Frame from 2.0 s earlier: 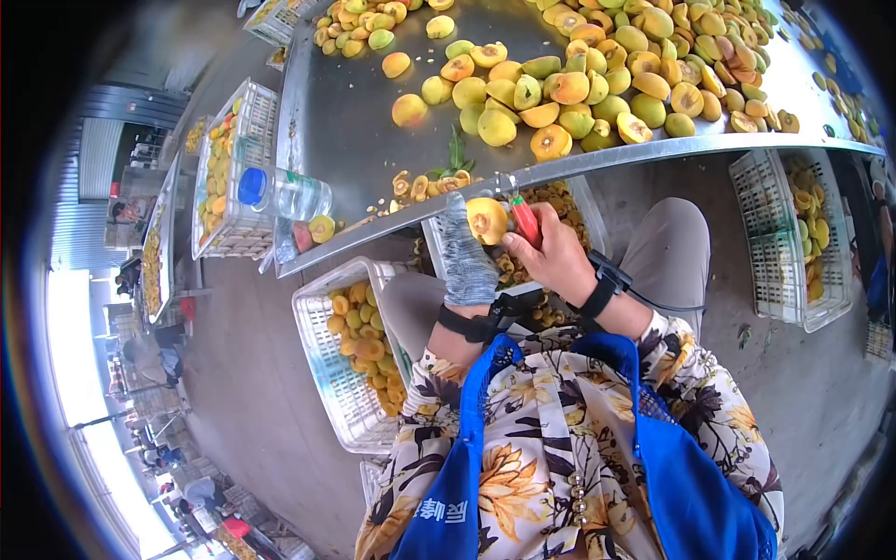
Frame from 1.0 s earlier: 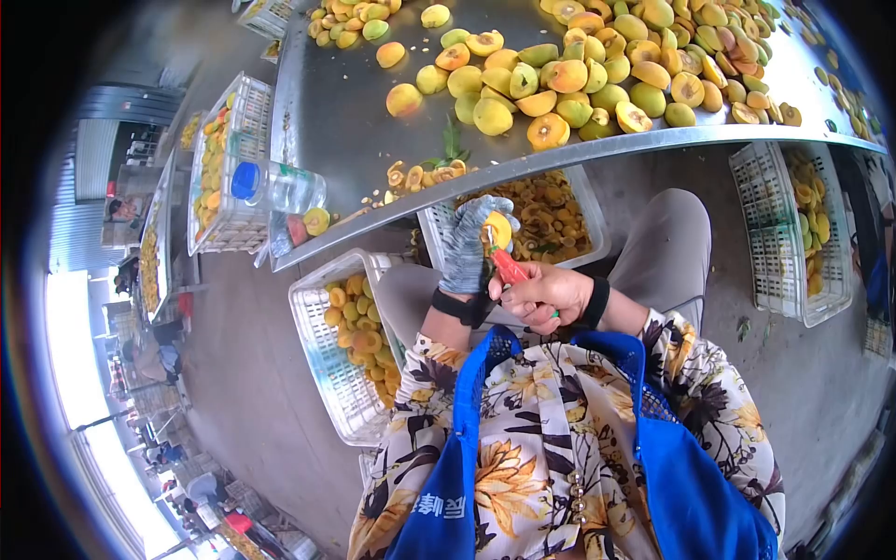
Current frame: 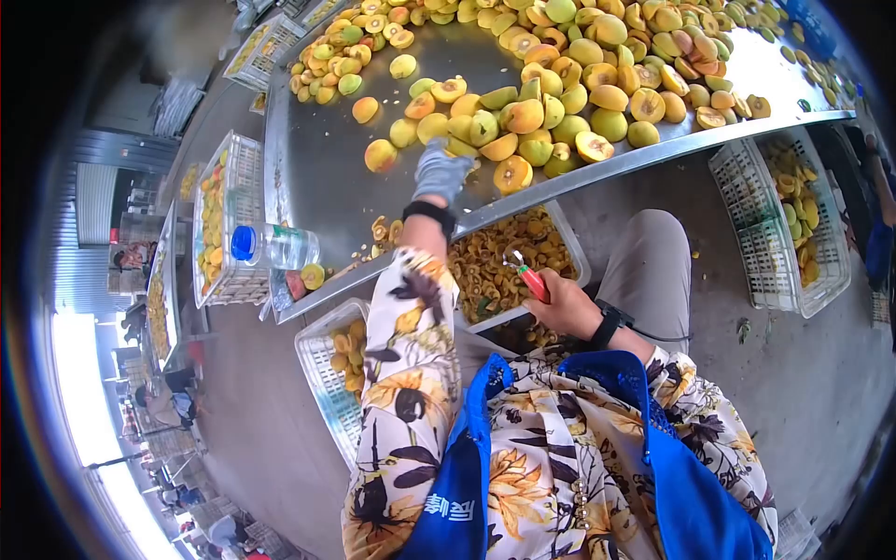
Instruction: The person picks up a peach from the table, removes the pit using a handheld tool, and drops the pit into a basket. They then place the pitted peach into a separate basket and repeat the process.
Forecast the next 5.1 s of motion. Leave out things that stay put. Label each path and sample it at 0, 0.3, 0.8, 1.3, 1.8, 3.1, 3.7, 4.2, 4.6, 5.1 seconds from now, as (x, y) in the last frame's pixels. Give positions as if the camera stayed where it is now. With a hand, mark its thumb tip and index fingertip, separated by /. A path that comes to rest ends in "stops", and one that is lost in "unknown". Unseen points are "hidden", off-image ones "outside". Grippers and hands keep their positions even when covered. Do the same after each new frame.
red-handled pitting tool: (533, 281) (500, 264) (496, 291) (494, 287) (497, 296) (491, 319) (483, 332) (475, 336) (470, 340) (463, 335)
yellow-green peach half: (461, 147) (432, 239) (471, 258) (470, 261) (478, 264) (469, 293) (468, 300) (462, 307) (460, 302) (453, 301)
left hand: (474, 161)/(447, 143) (401, 215)/(425, 210) (443, 241)/(461, 234) (432, 235)/(457, 230) (449, 250)/(462, 237) (461, 260)/(463, 255) (447, 267)/(463, 270) (444, 276)/(471, 283) (437, 272)/(458, 276) (431, 269)/(447, 274)
right hand: (527, 303)/(540, 288) (494, 288)/(505, 268) (493, 311)/(500, 294) (494, 307)/(500, 290) (495, 314)/(500, 295) (494, 339)/(494, 326) (486, 363)/(481, 356) (479, 371)/(473, 365) (466, 369)/(460, 359) (464, 360)/(459, 353)

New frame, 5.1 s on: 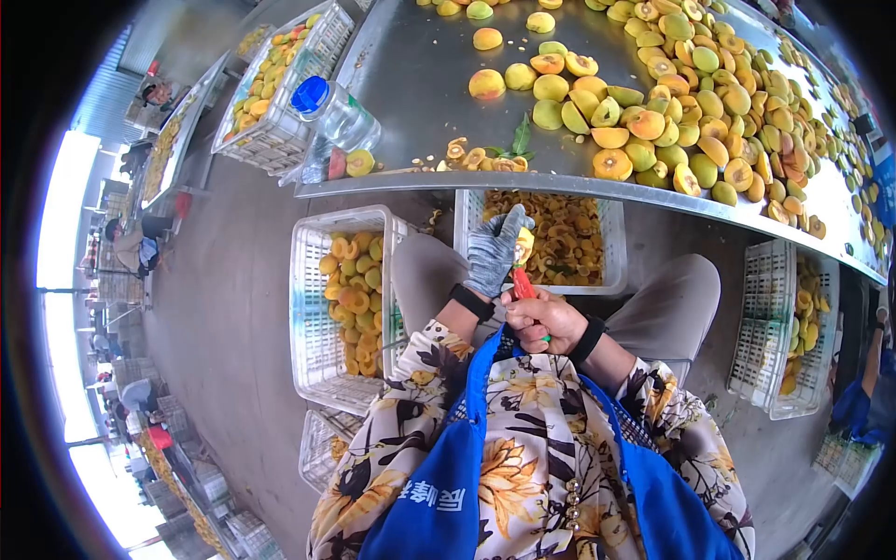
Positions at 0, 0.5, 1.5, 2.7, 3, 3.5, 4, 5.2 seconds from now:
red-handled pitting tool: (522, 283) (544, 248) (637, 272) (552, 270) (541, 285) (538, 271) (530, 285) (524, 285)
yellow-green peach half: (522, 246) (462, 237) hidden hidden hidden hidden hidden hidden
orange-yellow peach half: (612, 165) (612, 165) (622, 160) (536, 235) (539, 244) (534, 229) (521, 256) (522, 250)
left hand: (514, 207)/(522, 219) (440, 207)/(469, 218) (643, 176)/(613, 146) (513, 211)/(526, 201) (522, 211)/(535, 203) (507, 198)/(527, 192) (530, 221)/(541, 224) (522, 205)/(545, 226)
right hand: (512, 308)/(509, 299) (532, 278)/(528, 269) (617, 282)/(623, 273) (536, 284)/(557, 274) (533, 301)/(544, 281) (524, 290)/(534, 278) (525, 301)/(531, 288) (514, 303)/(509, 293)

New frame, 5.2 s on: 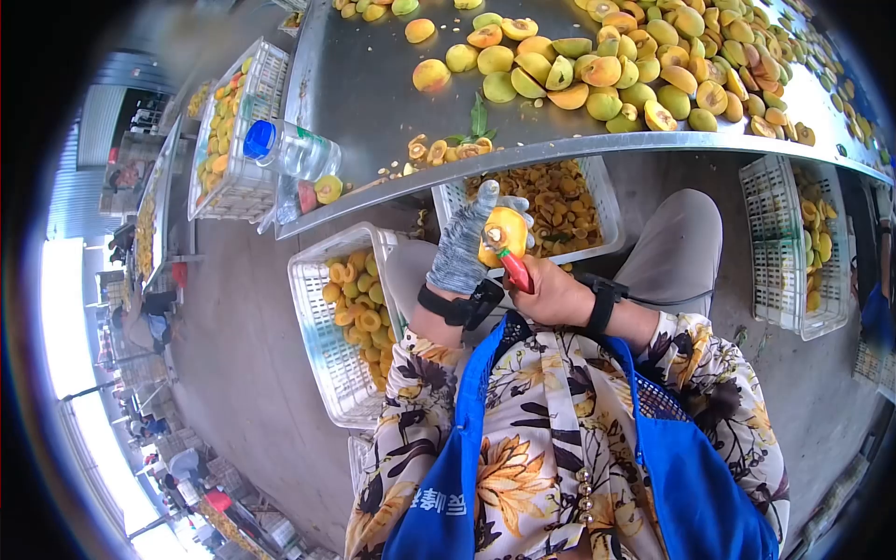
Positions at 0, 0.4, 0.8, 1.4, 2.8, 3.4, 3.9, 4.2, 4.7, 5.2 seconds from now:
red-handled pitting tool: (515, 269) (512, 268) (532, 240) (600, 219) (540, 217) (541, 231) (524, 243) (544, 234) (548, 250) (540, 236)
orange-yellow peach half: (504, 234) (506, 235) (355, 268) hidden hidden hidden hidden hidden hidden hidden
greenish peach half: (498, 87) (498, 87) (498, 87) (495, 87) (513, 189) (516, 206) (500, 201) (513, 202) (527, 219) (511, 210)
left hand: (489, 190)/(520, 204) (484, 193)/(512, 201) (336, 250)/(333, 241) (515, 100)/(505, 74) (489, 155)/(522, 166) (503, 173)/(514, 170) (484, 164)/(517, 178) (485, 166)/(508, 166) (522, 183)/(537, 182) (498, 160)/(520, 170)
right hand: (510, 290)/(502, 281) (512, 309)/(499, 300) (531, 259)/(534, 245) (586, 243)/(601, 201) (536, 239)/(544, 218) (545, 255)/(544, 237) (523, 274)/(522, 255) (538, 256)/(549, 233) (552, 269)/(555, 251) (528, 260)/(545, 234)

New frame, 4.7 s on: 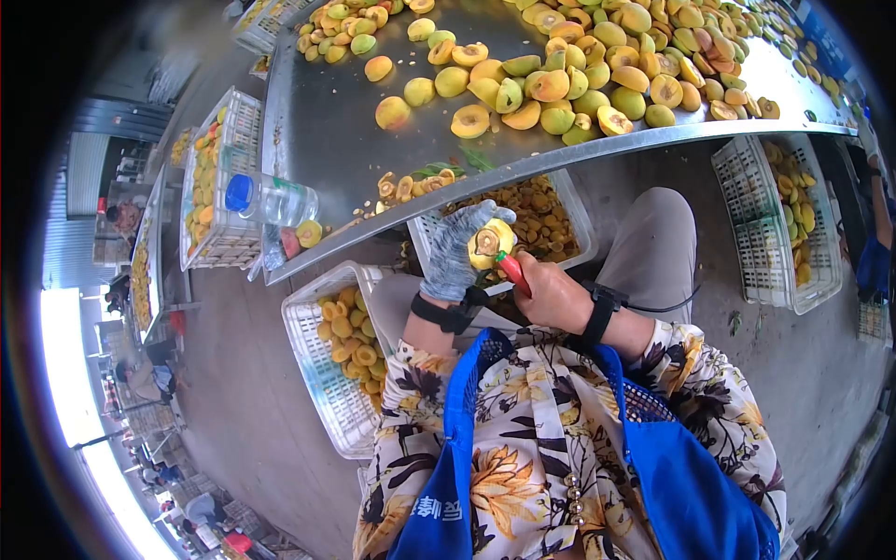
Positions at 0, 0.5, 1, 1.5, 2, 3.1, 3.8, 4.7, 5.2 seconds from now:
red-handled pitting tool: (512, 270) (502, 259) (506, 265) (496, 263) (506, 258) (500, 275) (496, 279) (495, 292) (486, 303)
greenish peach half: (490, 244) (474, 237) (489, 232) (477, 236) (475, 232) (486, 247) (485, 248) (480, 263) (473, 274)
left hand: (477, 211)/(493, 208) (453, 193)/(476, 199) (466, 211)/(473, 198) (464, 202)/(476, 199) (445, 196)/(471, 196) (474, 211)/(481, 208) (479, 215)/(482, 210) (461, 226)/(473, 228) (455, 233)/(480, 241)
right hand: (519, 288)/(520, 270) (493, 283)/(507, 256) (501, 286)/(510, 270) (495, 284)/(500, 267) (494, 279)/(511, 255) (513, 298)/(511, 279) (500, 306)/(498, 286) (502, 330)/(492, 321) (488, 337)/(483, 332)

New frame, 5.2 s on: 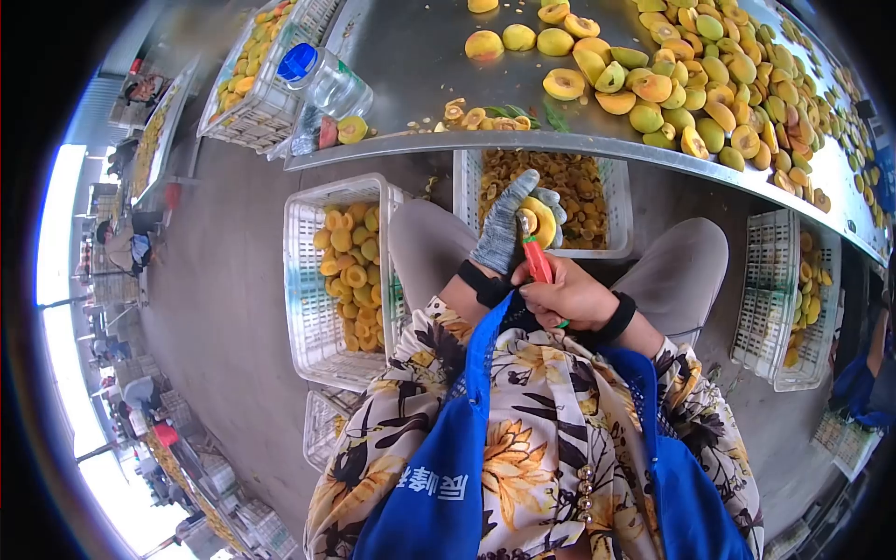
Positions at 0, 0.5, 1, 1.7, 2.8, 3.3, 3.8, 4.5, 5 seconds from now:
red-handled pitting tool: (536, 258) (520, 248) (572, 210) (554, 225) (524, 226) hidden hidden (596, 239) (573, 235)
greenish peach half: (538, 223) (510, 206) (339, 284) hidden hidden hidden hidden hidden hidden
peach pit with flesh: (526, 221) (498, 222) (561, 190) (542, 216) (499, 224) hidden hidden (577, 202) (558, 197)
left hand: (531, 176)/(549, 195) (485, 170)/(516, 180) (314, 277)/(334, 271) (316, 290)/(317, 280) (475, 275)/(477, 243) (605, 316)/(625, 284) (560, 241)/(570, 225) (566, 228)/(567, 187) (554, 210)/(555, 188)
right hand: (527, 293)/(521, 286) (516, 262)/(526, 247) (567, 228)/(572, 224) (550, 231)/(559, 226) (544, 238)/(543, 230) (566, 314)/(551, 300) (551, 283)/(546, 273) (602, 249)/(569, 256) (571, 249)/(546, 257)

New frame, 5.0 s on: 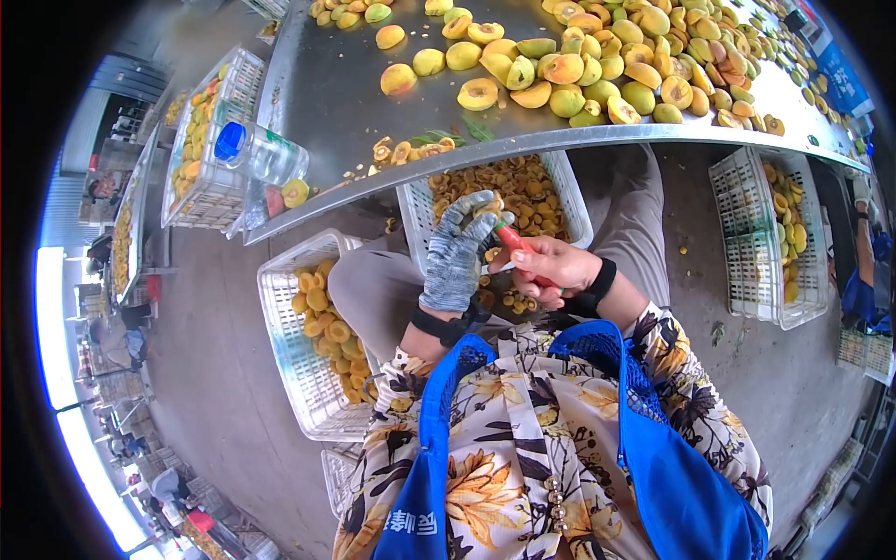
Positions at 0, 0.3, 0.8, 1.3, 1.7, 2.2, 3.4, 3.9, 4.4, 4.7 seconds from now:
red-handled pitting tool: (512, 241) (512, 188) (538, 121) (522, 134) (546, 156) (468, 247) (469, 258) (470, 267) (541, 221) (562, 208)
left hand: (489, 221)/(486, 199) (457, 207)/(452, 187) (571, 289)/(572, 267) (576, 305)/(581, 279) (310, 185)/(345, 161) (294, 189)/(320, 156) (346, 152)/(378, 147) (319, 172)/(368, 147) (386, 94)/(376, 80) (415, 79)/(405, 52)
right hand: (513, 255)/(494, 269) (505, 204)/(493, 210) (516, 138)/(500, 137) (503, 162)/(503, 151) (514, 187)/(513, 157) (453, 272)/(443, 245) (443, 304)/(446, 268) (443, 315)/(447, 266) (528, 242)/(533, 214) (545, 229)/(550, 201)

